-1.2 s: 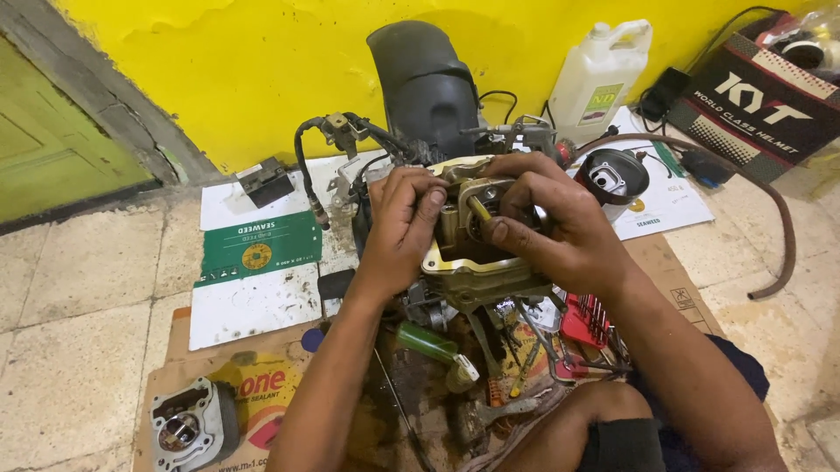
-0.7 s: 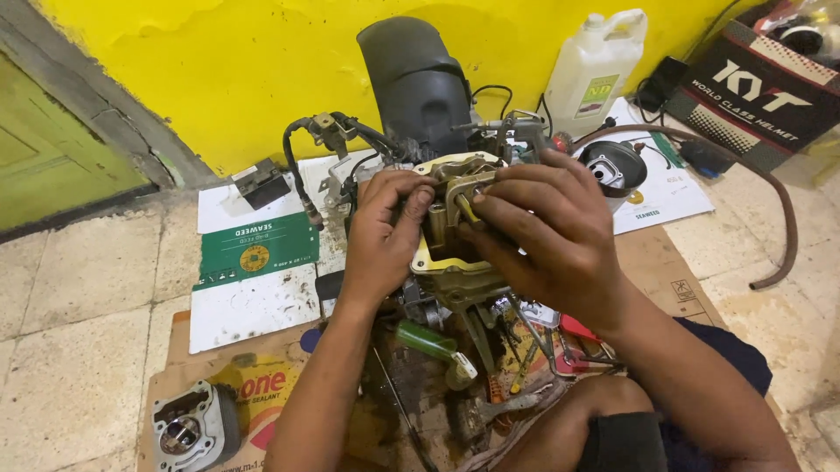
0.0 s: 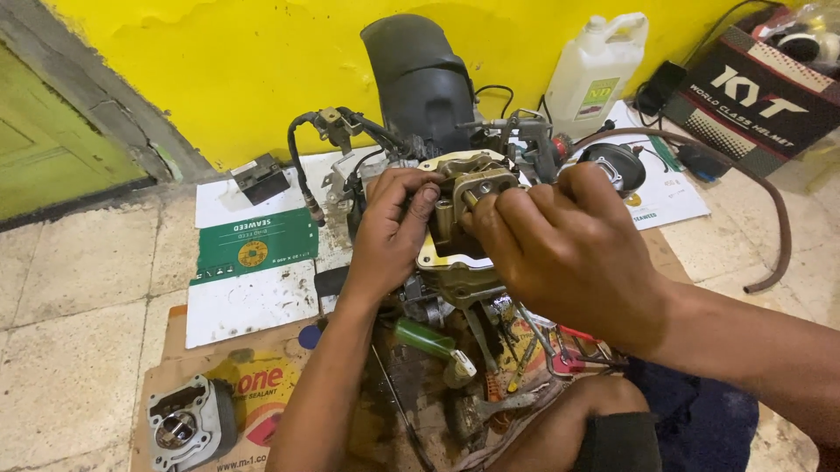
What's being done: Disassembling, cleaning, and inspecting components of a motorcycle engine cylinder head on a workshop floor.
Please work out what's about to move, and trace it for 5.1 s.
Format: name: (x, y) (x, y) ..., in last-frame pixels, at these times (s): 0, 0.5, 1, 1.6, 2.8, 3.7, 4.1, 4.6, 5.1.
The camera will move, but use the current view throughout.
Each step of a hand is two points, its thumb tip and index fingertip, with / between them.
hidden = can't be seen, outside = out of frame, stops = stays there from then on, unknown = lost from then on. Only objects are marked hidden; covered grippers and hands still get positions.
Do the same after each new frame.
metal rocker arm shaft: (470, 201) (475, 203) (542, 201) (535, 192) (493, 204) (476, 200) (474, 198) (472, 197) hidden
left hand: (432, 192)/(442, 181) (444, 210)/(452, 170) (451, 214)/(457, 171) (435, 196)/(458, 168) (433, 197)/(454, 167) stops
right hand: (472, 204)/(515, 233) (474, 216)/(500, 212) (545, 209)/(574, 202) (551, 196)/(558, 191) (496, 221)/(509, 210) (465, 212)/(492, 212) (465, 210)/(509, 236) (456, 203)/(513, 243) (446, 195)/(497, 223)

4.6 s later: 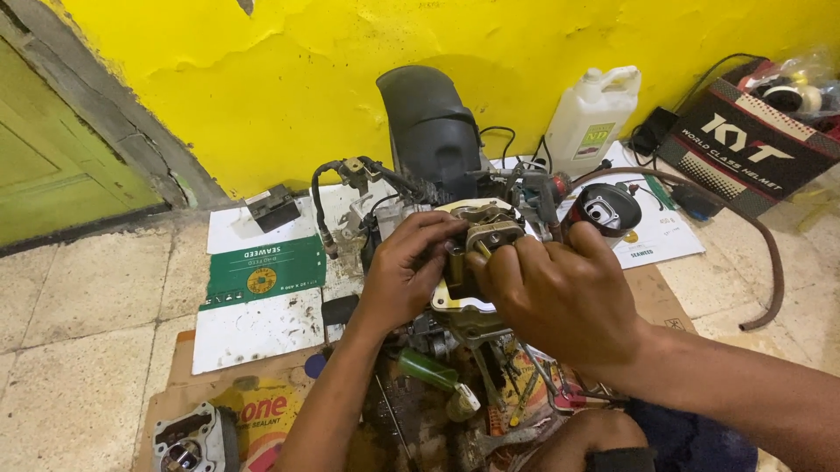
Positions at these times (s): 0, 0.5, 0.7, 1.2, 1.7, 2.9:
right hand: (469, 255)/(520, 293) (459, 247)/(504, 272) (490, 258)/(514, 225) (492, 248)/(486, 221) (486, 242)/(485, 222) (632, 246)/(629, 252)

